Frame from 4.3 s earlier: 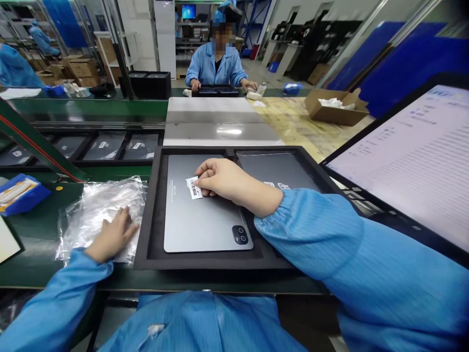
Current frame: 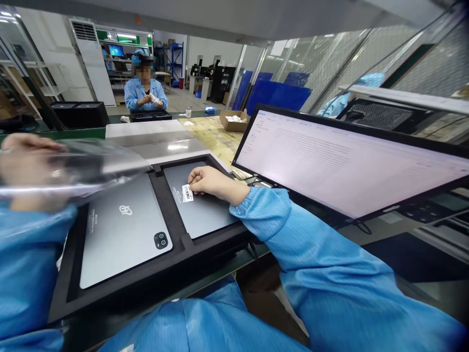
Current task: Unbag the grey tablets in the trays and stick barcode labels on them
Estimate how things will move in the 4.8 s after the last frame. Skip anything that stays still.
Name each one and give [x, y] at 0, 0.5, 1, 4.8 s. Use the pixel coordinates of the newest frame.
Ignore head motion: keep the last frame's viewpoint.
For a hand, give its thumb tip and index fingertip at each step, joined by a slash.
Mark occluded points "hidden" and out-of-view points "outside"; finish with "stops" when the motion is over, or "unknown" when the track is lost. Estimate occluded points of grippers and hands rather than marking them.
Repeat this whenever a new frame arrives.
clear plastic bag: hidden [35, 265] [16, 281] hidden

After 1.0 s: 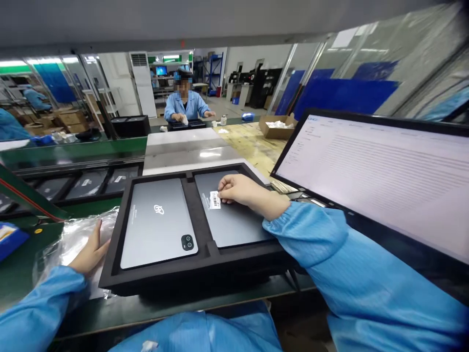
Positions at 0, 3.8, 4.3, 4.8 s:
left hand: [111, 233]/[102, 212] [136, 217]/[140, 212] [134, 217]/[141, 210] [128, 217]/[137, 208]

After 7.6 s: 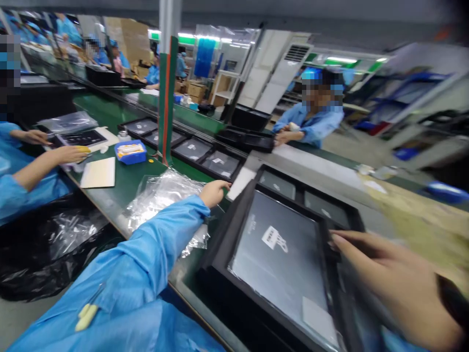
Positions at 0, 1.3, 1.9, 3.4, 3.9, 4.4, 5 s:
black foam tray with two tablets: [207, 157] [206, 150] [287, 170] [364, 278] [360, 288] stops
white barcode label: hidden hidden hidden [294, 214] [288, 224] stops
white barcode label: hidden hidden hidden [438, 305] [424, 313] stops
clear plastic bag: hidden hidden hidden [307, 236] [298, 248] stops
left hand: [219, 192]/[232, 192] [232, 173]/[230, 171] [315, 171]/[311, 166] unknown
right hand: [339, 240]/[336, 240] [341, 234]/[329, 235] [389, 220]/[345, 213] outside unknown

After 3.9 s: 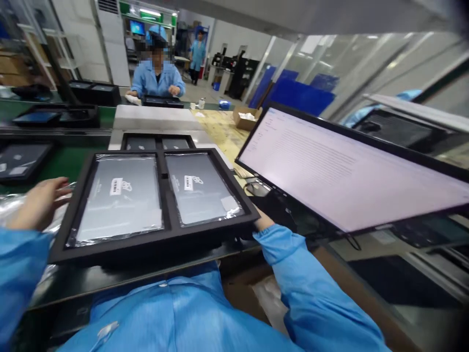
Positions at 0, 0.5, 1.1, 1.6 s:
black and green barcode scanner: hidden [199, 139] [131, 173] [126, 177]

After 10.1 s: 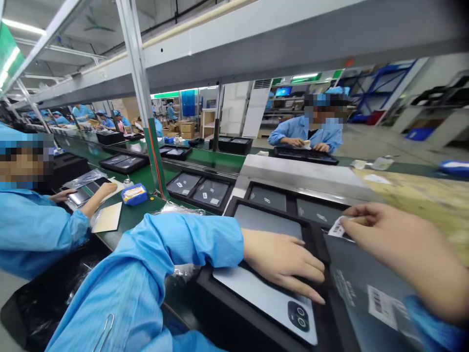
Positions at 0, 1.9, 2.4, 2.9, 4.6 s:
white barcode label: [382, 307] [382, 307] [382, 307] [382, 307] [367, 289]
left hand: [317, 297]/[304, 289] [92, 230]/[106, 212] [105, 214]/[116, 222] unknown

